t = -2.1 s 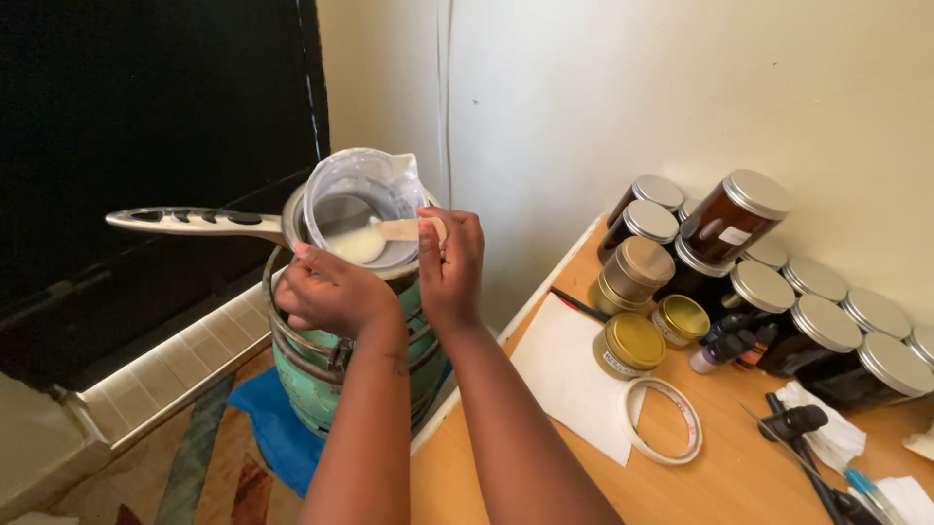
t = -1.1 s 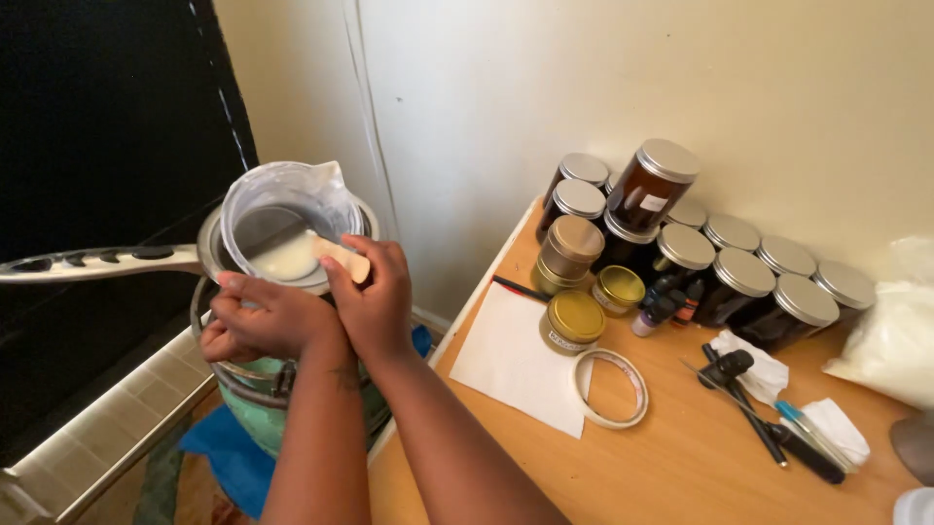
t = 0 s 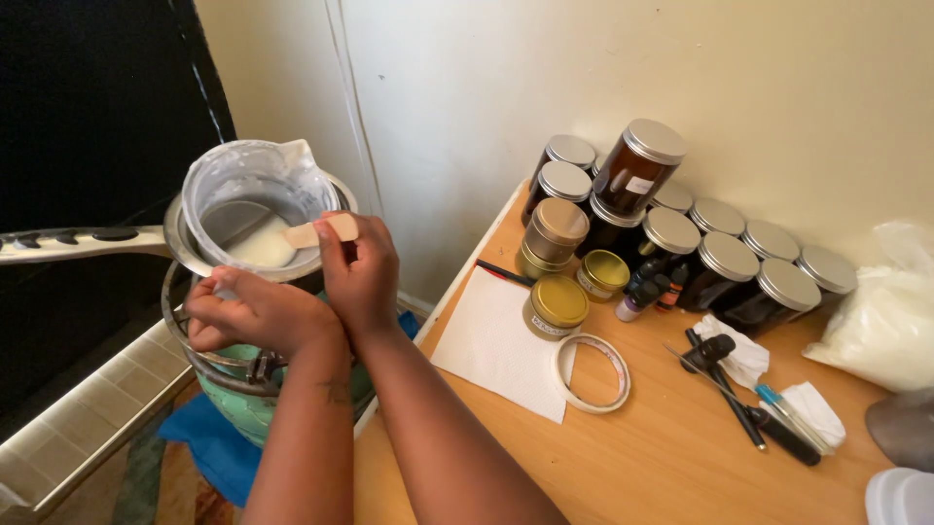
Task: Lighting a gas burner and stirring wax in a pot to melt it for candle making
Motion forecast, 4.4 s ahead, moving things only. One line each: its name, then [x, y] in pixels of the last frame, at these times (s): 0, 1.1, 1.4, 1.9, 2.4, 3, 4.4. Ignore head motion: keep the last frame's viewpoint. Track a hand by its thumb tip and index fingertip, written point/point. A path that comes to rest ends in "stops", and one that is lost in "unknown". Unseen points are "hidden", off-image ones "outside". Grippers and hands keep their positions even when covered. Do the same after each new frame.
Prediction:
wooden stirring stick: [317, 232] [282, 232] [286, 240] [274, 218] [293, 222] [301, 214] [289, 212]
left hand: [223, 273]/[221, 284] [211, 285]/[212, 285] [210, 282]/[210, 284] [207, 278]/[216, 283] [248, 293]/[208, 271] [252, 256]/[209, 230] [246, 237]/[220, 231]
right hand: [318, 222]/[327, 213] [291, 227]/[287, 223] [288, 228]/[297, 237] [293, 231]/[288, 221] [303, 218]/[310, 226] [311, 214]/[313, 207] [313, 217]/[306, 209]

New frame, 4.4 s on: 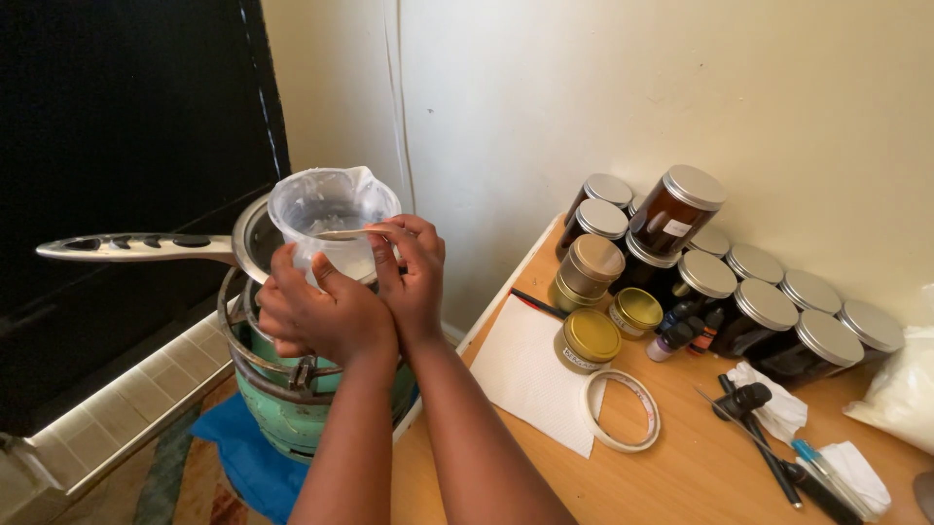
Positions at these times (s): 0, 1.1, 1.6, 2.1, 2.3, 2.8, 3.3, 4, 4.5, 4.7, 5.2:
clear plastic measuring jug: [331, 222] [328, 229] [325, 231] [320, 223] [322, 223] [319, 220] [314, 220] [303, 225] [314, 223] [327, 230] [326, 231]
wooden stirring stick: [352, 233] [351, 236] [353, 235] [357, 234] [362, 234] [358, 246] stops
left hand: [311, 253]/[289, 246] [308, 258]/[289, 255] [306, 259]/[288, 258] [310, 258]/[286, 252] [308, 255]/[288, 246] [304, 279]/[293, 259] [280, 284]/[277, 288] [271, 293]/[282, 304] [262, 281]/[275, 296] stops

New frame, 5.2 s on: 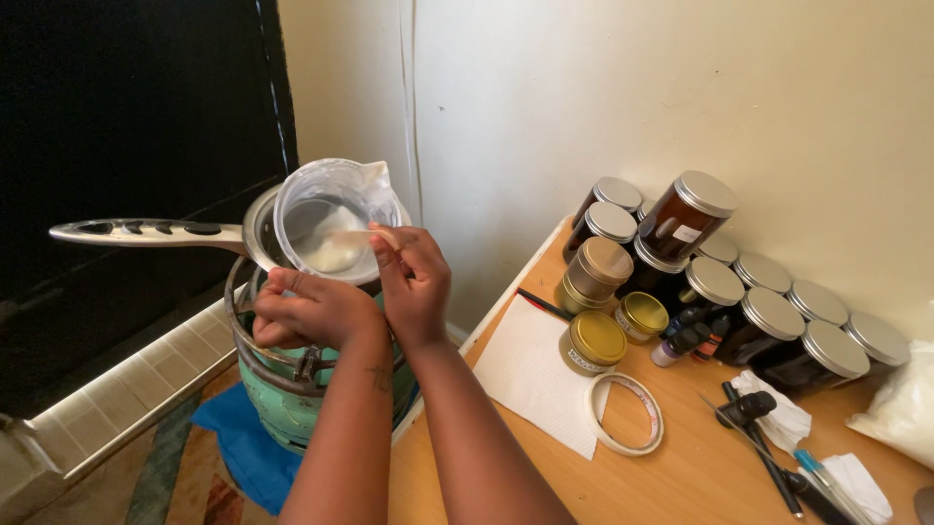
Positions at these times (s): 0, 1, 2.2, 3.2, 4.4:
wooden stirring stick: [363, 238] [364, 235] [369, 250] [351, 224] [342, 243]
left hand: [274, 271]/[283, 288] [271, 279]/[284, 290] [281, 283]/[265, 251] [276, 248]/[256, 214] [278, 253]/[258, 223]
right hand: [374, 237]/[372, 232] [373, 240]/[371, 231] [390, 246]/[386, 237] [383, 240]/[382, 234] [343, 251]/[347, 242]

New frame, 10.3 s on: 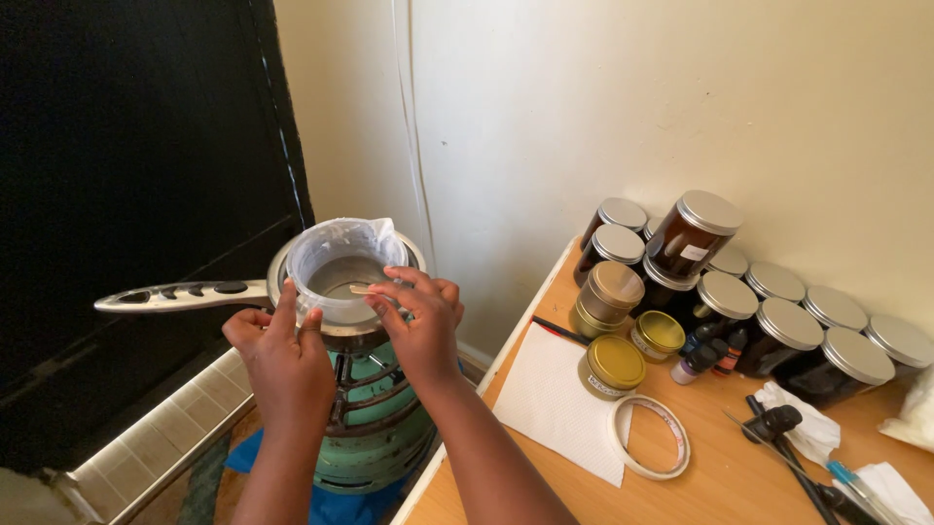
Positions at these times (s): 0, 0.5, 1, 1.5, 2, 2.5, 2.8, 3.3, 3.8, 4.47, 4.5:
wooden stirring stick: [366, 290] [355, 285] [354, 294] [380, 295] [387, 296] [390, 287] [367, 304] [369, 297] [374, 285] [375, 286] [379, 299]
left hand: [313, 315]/[286, 283] [306, 319]/[276, 287] [308, 334]/[288, 315] [320, 332]/[309, 311] [320, 333]/[303, 315] [323, 336]/[303, 319] [315, 334]/[301, 319] stops
right hand: [367, 300]/[369, 292] [366, 306]/[367, 293] [369, 311]/[378, 285] [384, 302]/[388, 296] [382, 300]/[402, 275] [405, 289]/[403, 281] [382, 303]/[382, 294] stops

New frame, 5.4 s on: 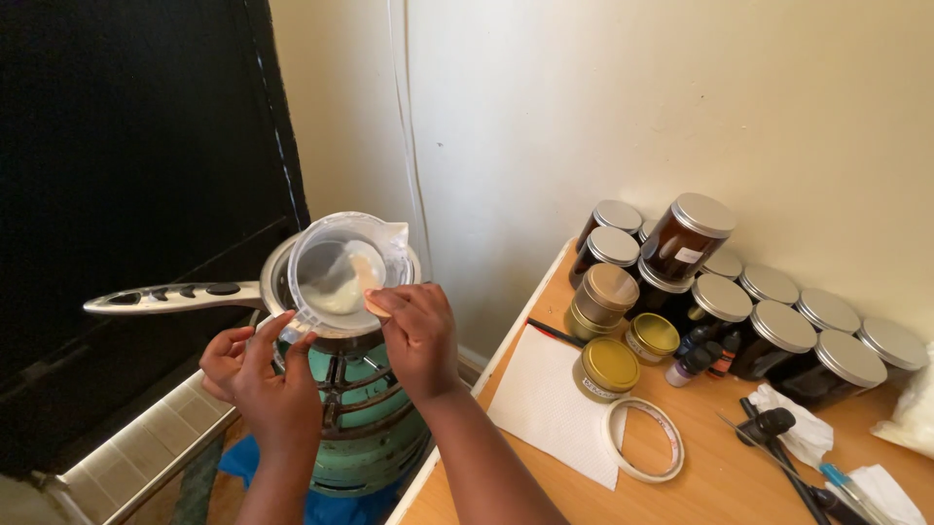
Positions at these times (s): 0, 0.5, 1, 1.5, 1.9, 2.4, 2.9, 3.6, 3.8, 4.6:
clear plastic measuring jug: [347, 271] [347, 273] [333, 267] [320, 266] [329, 268] [323, 268] [322, 266] [324, 268] [325, 269] [335, 261]
wooden stirring stick: [369, 286] [369, 297] [368, 293] [303, 285] [298, 263] [297, 267] [300, 278] [300, 280] [301, 281] [319, 293]
left hand: [309, 333]/[293, 318] [309, 333]/[292, 319] [299, 332]/[273, 314] [286, 312]/[267, 292] [289, 314]/[272, 292] [295, 320]/[265, 294] [297, 326]/[265, 299] [298, 327]/[268, 298] [297, 326]/[271, 299] [303, 326]/[281, 310]
right hand: [374, 305]/[367, 294] [373, 306]/[370, 295] [379, 298]/[376, 290] [376, 298]/[376, 273] [386, 302]/[366, 261] [381, 306]/[366, 267] [379, 307]/[366, 264] [380, 305]/[369, 261] [380, 304]/[370, 261] [339, 336]/[344, 288]

